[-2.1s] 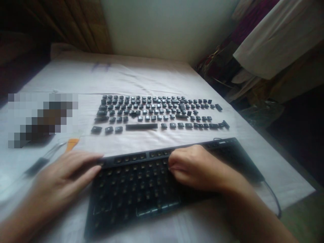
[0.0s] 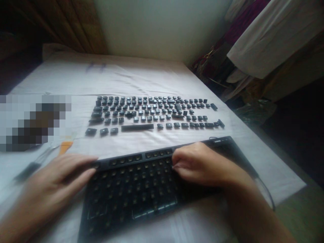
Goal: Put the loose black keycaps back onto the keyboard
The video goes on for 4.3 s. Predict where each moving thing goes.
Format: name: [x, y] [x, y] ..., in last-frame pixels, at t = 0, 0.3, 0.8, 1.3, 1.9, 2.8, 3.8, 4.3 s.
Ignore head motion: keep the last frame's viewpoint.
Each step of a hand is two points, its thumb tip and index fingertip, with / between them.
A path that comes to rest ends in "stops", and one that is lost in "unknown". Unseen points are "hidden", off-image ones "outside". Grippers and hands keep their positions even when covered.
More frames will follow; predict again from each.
black keyboard without keycaps: [168, 181] [168, 181] [168, 181] [168, 181] [167, 175] [161, 169] [161, 167] [157, 169]
small pink cotton swab: [175, 167] [174, 167] [174, 167] [183, 152] [194, 134] [197, 141] [222, 132] [174, 151]
left hand: [90, 174]/[92, 161] [90, 175]/[93, 160] [90, 175]/[93, 161] [93, 174]/[94, 161] [92, 171]/[96, 158] [98, 151]/[99, 145] unknown
right hand: [181, 166]/[177, 171] [181, 166]/[177, 171] [181, 167]/[178, 171] [180, 167]/[179, 172] [190, 135]/[187, 138] [199, 143]/[194, 143] [217, 130]/[211, 133] [175, 151]/[173, 155]

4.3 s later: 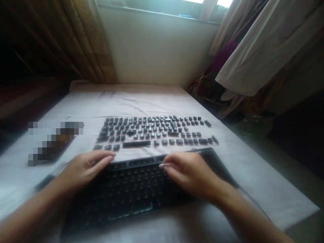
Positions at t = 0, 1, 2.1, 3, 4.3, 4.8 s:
small pink cotton swab: [166, 165] [162, 175] [177, 160] [170, 171] [168, 172] [189, 155]
left hand: [111, 159]/[112, 156] [101, 153]/[105, 161] [101, 153]/[105, 161] [100, 155]/[103, 162] stops
right hand: [167, 165]/[165, 169] [163, 172]/[162, 179] [178, 158]/[174, 163] [171, 168]/[170, 175] [168, 169]/[168, 175] [187, 154]/[186, 158]

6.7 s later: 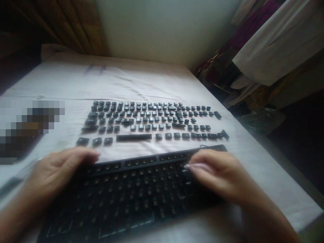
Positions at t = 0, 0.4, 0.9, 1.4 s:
small pink cotton swab: [194, 166] [198, 172] [192, 177] [192, 176]
right hand: [192, 165]/[191, 172] [196, 170]/[196, 177] [195, 175]/[192, 182] [194, 175]/[191, 181]

